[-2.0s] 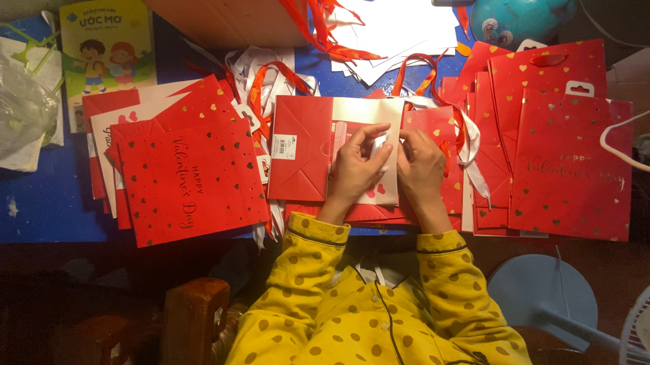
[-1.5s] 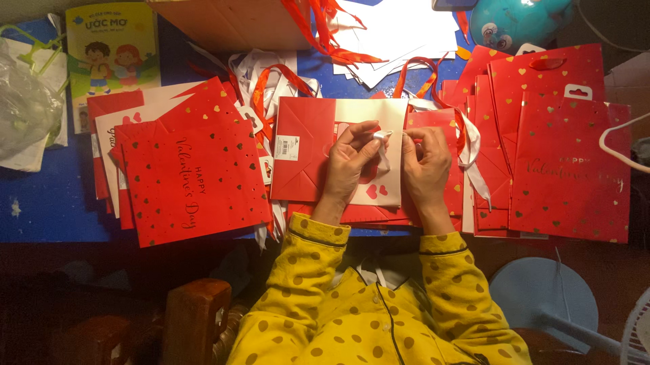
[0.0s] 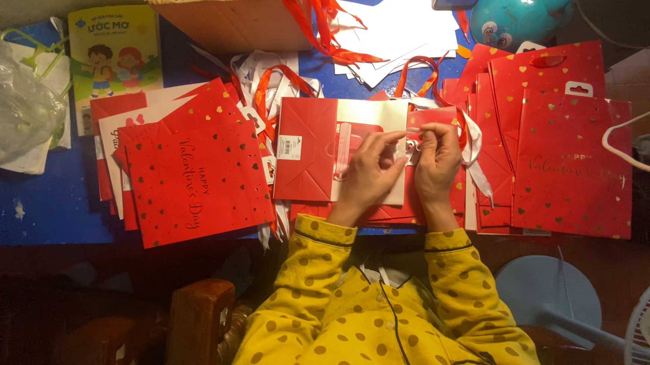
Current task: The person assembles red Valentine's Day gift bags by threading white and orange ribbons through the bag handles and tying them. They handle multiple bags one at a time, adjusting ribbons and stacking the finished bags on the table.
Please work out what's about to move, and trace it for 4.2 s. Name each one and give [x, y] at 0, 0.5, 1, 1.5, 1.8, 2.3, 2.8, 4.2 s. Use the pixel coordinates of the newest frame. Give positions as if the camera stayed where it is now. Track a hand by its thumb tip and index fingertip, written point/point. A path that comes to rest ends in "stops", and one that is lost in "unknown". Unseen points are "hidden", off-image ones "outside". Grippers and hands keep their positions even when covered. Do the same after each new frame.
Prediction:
cream and red gift bag: [340, 151] [338, 150] [345, 153] [358, 161] [356, 162] [365, 158] [373, 159] [392, 185]
red gift bag with gold hearts: [199, 177] [199, 177] [199, 177] [199, 177] [199, 177] [199, 177] [199, 177] [265, 159]
white ribbon handle: [402, 148] [406, 146] [386, 148] [392, 142] [397, 137] hidden hidden [431, 154]
left hand: [406, 159]/[403, 132] [396, 152]/[394, 123] [389, 161]/[388, 128] [380, 170]/[386, 134] [385, 163]/[390, 129] [438, 182]/[423, 139] [378, 166]/[376, 147] [326, 171]/[324, 145]
right hand: [427, 128]/[423, 127] [448, 124]/[442, 119] [397, 156]/[385, 140] [367, 189]/[372, 184] [412, 173]/[402, 154] [439, 151]/[439, 131] [422, 156]/[424, 138] [351, 172]/[349, 140]

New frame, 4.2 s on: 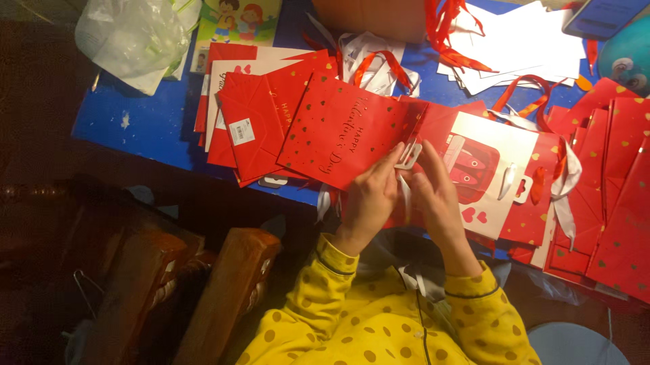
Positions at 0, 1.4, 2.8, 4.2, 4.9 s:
red gift bag with gold hearts: [347, 135] [431, 144] [428, 145] [425, 146] [423, 146]
orange-red ribbon: [561, 158] [537, 170] [601, 134] [581, 176] [558, 193]
long white ribbon: [569, 174] [524, 142] [554, 146] [562, 137] [560, 139]
left hand: [393, 166]/[400, 140] [453, 199]/[457, 173] [447, 182]/[454, 164] [444, 179]/[449, 161] [441, 179]/[447, 160]
right hand: [416, 174]/[422, 143] [537, 202]/[530, 183] [619, 135]/[637, 101] [626, 143]/[623, 149] [485, 183]/[484, 171]

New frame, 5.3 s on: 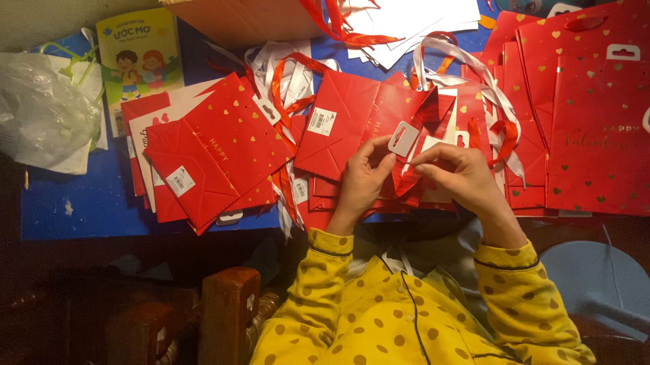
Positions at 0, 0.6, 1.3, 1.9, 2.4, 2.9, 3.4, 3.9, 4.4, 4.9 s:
orange-red ribbon: [502, 144] [500, 145] [499, 146] [494, 145] [405, 149] [392, 142] [390, 142] [384, 146] [380, 147] [370, 145]
left hand: [394, 156]/[396, 138] [398, 159]/[401, 143] [399, 147]/[395, 130] [397, 146]/[396, 145] [406, 155]/[389, 122] [389, 142]/[383, 126] [406, 149]/[399, 133] [393, 142]/[379, 120] [384, 145]/[364, 121] [399, 149]/[391, 131]
right hand: [421, 169]/[415, 163] [415, 166]/[412, 160] [415, 150]/[418, 144] [415, 158]/[417, 146] stops

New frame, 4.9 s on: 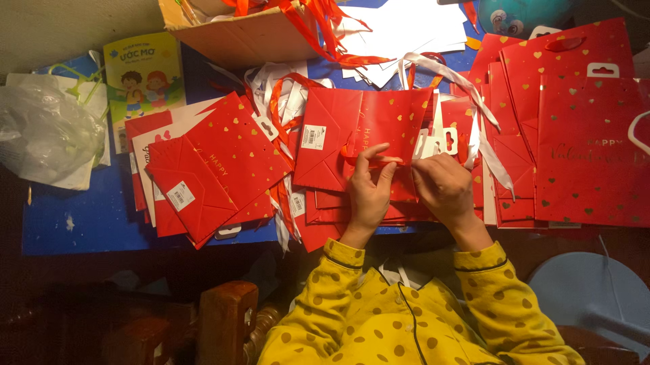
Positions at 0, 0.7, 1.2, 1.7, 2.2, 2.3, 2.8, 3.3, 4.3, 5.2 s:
orange-red ribbon: [366, 159] [356, 161] [352, 167] [352, 168] [352, 168] [352, 167] [352, 174] [352, 172] [354, 159] [409, 177]
left hand: [394, 163]/[386, 145] [403, 167]/[396, 146] [388, 162]/[391, 155] [406, 168]/[404, 157] [392, 163]/[394, 149] [398, 164]/[398, 150] [403, 168]/[407, 160] [407, 168]/[405, 153] [400, 163]/[394, 160] [406, 181]/[409, 157]
right hand: [413, 168]/[414, 162] [420, 166]/[421, 160] [419, 170]/[421, 167] [417, 171]/[418, 163] [418, 172]/[420, 167] [417, 172]/[419, 166] [418, 171]/[419, 164] [416, 170]/[416, 159] [423, 165]/[423, 170] [422, 177]/[413, 160]

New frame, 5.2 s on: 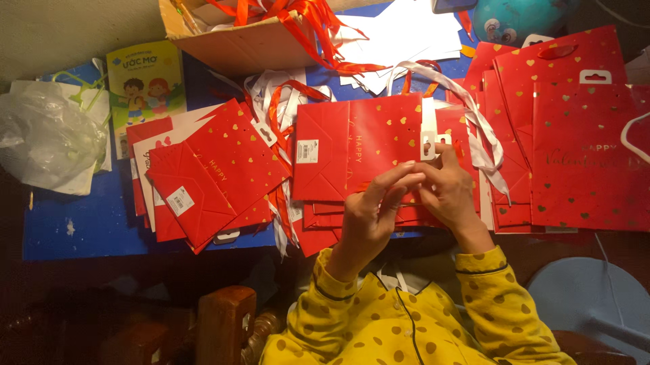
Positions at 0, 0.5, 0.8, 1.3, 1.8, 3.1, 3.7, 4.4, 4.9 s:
red gift bag with gold hearts: [357, 150] [361, 152] [363, 160] [360, 178] stops
orange-red ribbon: [406, 182] [353, 187] [341, 183] [379, 212] [391, 219] stops
left hand: [402, 186]/[406, 163] [286, 161]/[273, 134] [265, 158]/[264, 136] [381, 159]/[379, 128] [390, 155]/[393, 147] [408, 153]/[399, 154] [407, 155]/[400, 154] [408, 153]/[402, 155] [407, 156]/[403, 158]
right hand: [420, 182]/[411, 165] [423, 181]/[412, 179] [429, 180]/[419, 176] [429, 171]/[426, 156] [429, 170]/[428, 149] [425, 175]/[424, 147] [436, 154]/[430, 139] [416, 156]/[420, 143] [422, 158]/[425, 145]

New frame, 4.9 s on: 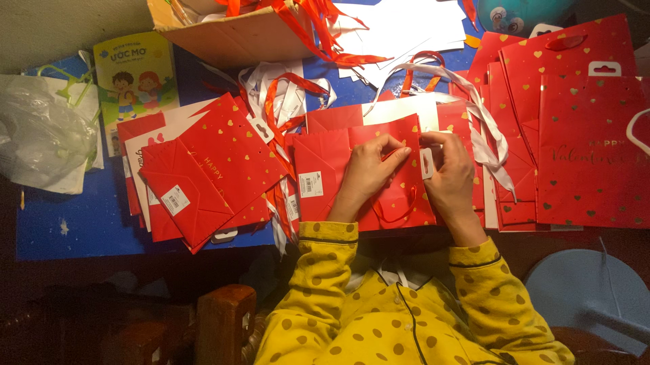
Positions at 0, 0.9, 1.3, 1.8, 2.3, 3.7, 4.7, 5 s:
orange-red ribbon: [391, 219] [390, 210] [395, 197] [395, 198] [398, 187] [415, 165] [401, 174] [402, 175]
left hand: [408, 150]/[403, 152] [405, 149]/[401, 148] [405, 151]/[402, 146] [405, 150]/[401, 146] [404, 152]/[401, 145] [410, 179]/[421, 143] [399, 160]/[401, 140] [403, 158]/[402, 138]
right hand: [422, 151]/[426, 139] [421, 159]/[418, 143] [435, 147]/[433, 141] [420, 160]/[421, 146] stops

